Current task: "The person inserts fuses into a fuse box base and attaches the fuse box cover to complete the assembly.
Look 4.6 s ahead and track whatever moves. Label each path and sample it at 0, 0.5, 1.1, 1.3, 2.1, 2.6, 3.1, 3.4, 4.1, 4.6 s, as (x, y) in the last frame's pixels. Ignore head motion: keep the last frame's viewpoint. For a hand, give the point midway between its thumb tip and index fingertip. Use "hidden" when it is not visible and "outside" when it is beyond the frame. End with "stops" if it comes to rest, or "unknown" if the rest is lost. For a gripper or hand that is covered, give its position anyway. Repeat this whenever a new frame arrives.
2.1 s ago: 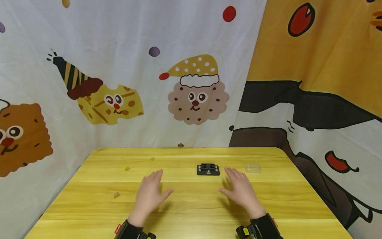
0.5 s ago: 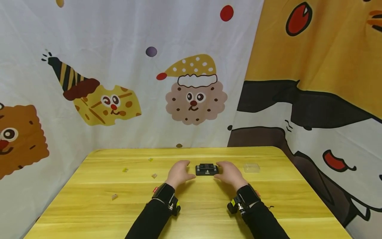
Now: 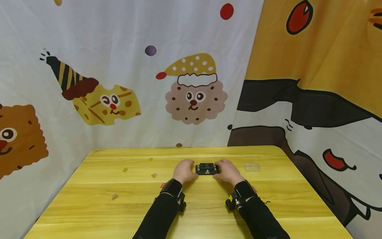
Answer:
black fuse box base: (207, 169) (207, 170) (205, 171) (203, 173) (194, 181) (192, 184) stops
left hand: (198, 170) (201, 171) (200, 174) (197, 176) (187, 183) (184, 187) (183, 188) (183, 188) (183, 188) (181, 185)
right hand: (216, 171) (216, 171) (214, 173) (212, 175) (203, 183) (201, 186) stops

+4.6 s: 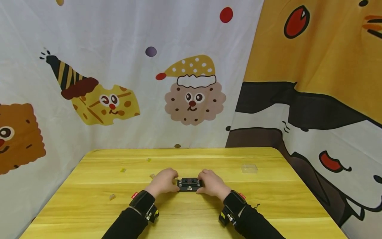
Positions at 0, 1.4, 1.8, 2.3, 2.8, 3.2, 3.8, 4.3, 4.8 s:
small yellow blade fuse: (123, 170) (123, 170) (123, 170) (123, 170) (124, 170) (124, 170) (126, 170) (127, 170) (132, 164)
left hand: (180, 185) (133, 167) (122, 169) stops

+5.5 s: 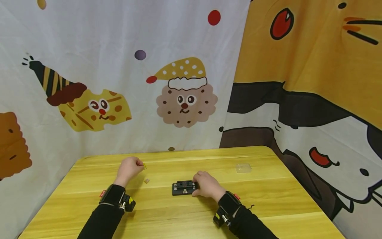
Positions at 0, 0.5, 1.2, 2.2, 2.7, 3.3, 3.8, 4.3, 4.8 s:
small yellow blade fuse: (145, 167) (160, 171) (183, 177) (190, 179) (190, 180) (190, 180) hidden hidden hidden
left hand: (143, 168) (160, 171) (184, 179) (190, 180) stops

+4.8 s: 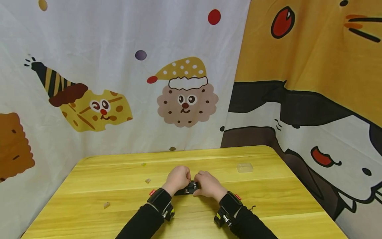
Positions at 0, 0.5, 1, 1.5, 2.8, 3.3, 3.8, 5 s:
left hand: (190, 182) (191, 182) (183, 183) (167, 181) (145, 181) (145, 181) (147, 181) (148, 178)

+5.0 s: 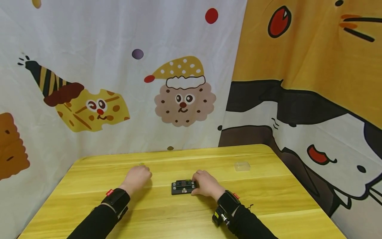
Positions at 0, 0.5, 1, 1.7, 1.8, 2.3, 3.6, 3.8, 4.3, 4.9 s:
black fuse box base: (184, 187) (184, 188) (184, 187) (184, 187) (184, 187) (186, 189) (188, 189) (188, 189) (190, 188) (192, 187)
small orange blade fuse: hidden (155, 176) (162, 175) (179, 176) (181, 177) (188, 181) hidden hidden hidden hidden
left hand: (145, 178) (153, 177) (162, 175) (180, 177) (181, 178) (188, 183) (189, 184) stops

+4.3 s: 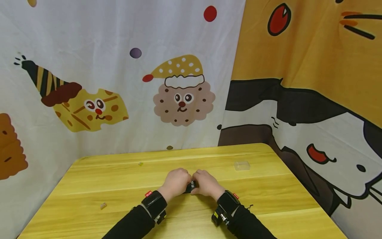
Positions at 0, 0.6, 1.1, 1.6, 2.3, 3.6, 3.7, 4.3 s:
left hand: (188, 184) (190, 185) (190, 185) (189, 182) (170, 172) (146, 162) (144, 162) (141, 163)

